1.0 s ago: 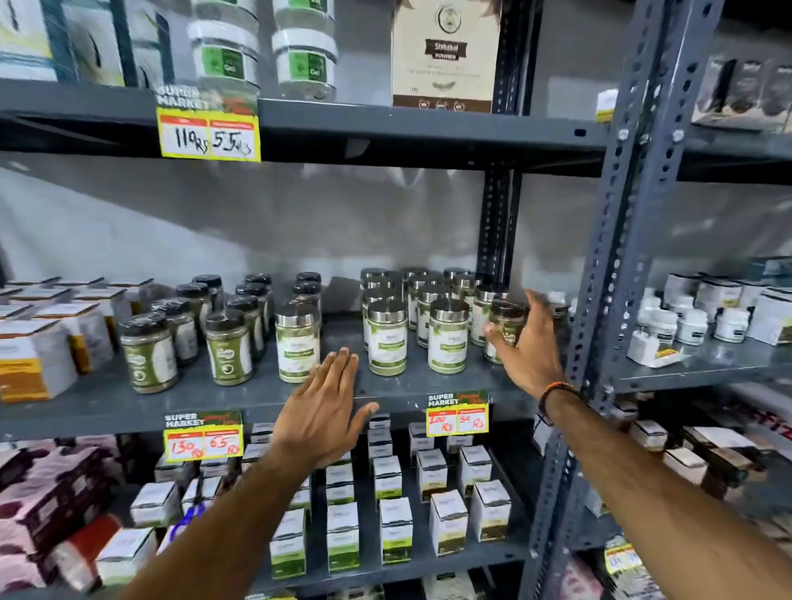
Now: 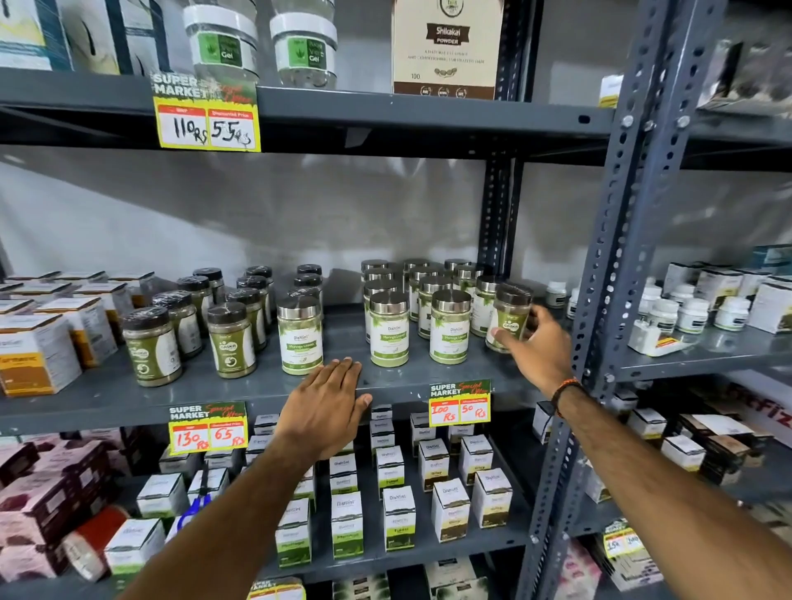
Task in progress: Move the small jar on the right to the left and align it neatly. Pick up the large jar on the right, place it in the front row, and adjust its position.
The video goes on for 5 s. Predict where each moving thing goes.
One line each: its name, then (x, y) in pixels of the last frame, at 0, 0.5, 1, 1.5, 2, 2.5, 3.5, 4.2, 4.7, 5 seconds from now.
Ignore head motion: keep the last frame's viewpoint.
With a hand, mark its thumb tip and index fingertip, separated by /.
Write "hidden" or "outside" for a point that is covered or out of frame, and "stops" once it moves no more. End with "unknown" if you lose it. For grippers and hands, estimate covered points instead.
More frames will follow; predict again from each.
small green jar with dark lid: (509, 318) (375, 327) (250, 356) (260, 352) stops
large jar with silver lid and white-green label: (299, 334) (299, 334) (299, 334) (299, 334) (299, 334) (299, 334) (313, 320) (499, 314) (514, 335) (512, 333)
left hand: (366, 393)/(355, 361) (242, 412)/(240, 371) (121, 405)/(118, 376) (129, 408)/(126, 380) (128, 408)/(118, 381) (127, 408)/(119, 381) (106, 410)/(94, 375) (365, 388)/(341, 342) (373, 378)/(357, 353) (372, 379)/(357, 358)
right hand: (493, 331)/(521, 308) (361, 340)/(391, 311) (233, 374)/(267, 345) (243, 395)/(276, 350) (247, 393)/(269, 356) (242, 386)/(276, 351) (307, 344)/(331, 281) (490, 335)/(520, 272) (508, 355)/(530, 300) (499, 359)/(545, 312)

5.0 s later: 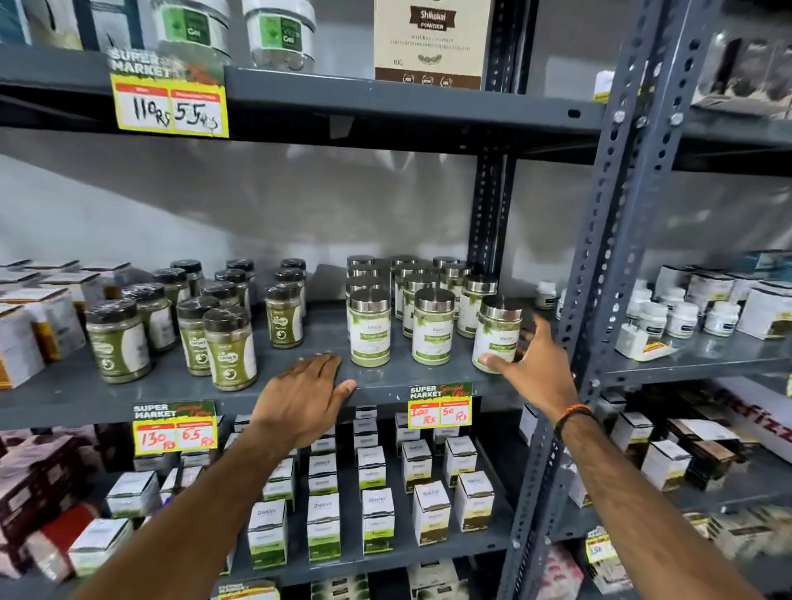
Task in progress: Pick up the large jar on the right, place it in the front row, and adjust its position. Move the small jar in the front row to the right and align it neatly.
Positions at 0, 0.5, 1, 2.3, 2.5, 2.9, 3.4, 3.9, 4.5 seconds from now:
small green jar with dark lid: (230, 349) (230, 349) (230, 349) (230, 349) (230, 349) (230, 349) (230, 349) (241, 343) (274, 333)
left hand: (349, 380)/(336, 356) (349, 381)/(334, 357) (348, 381)/(333, 357) (350, 379)/(335, 354) (345, 396)/(330, 355) (157, 386)/(144, 334) (77, 396)/(67, 357) (90, 401)/(81, 371) (89, 401)/(80, 370)
right hand: (482, 361)/(530, 314) (475, 364)/(496, 341) (476, 358)/(495, 338) (477, 359)/(499, 342) (482, 352)/(517, 325) (310, 337)/(337, 301) (206, 377)/(278, 320) (220, 378)/(251, 350) (255, 370)/(279, 352)

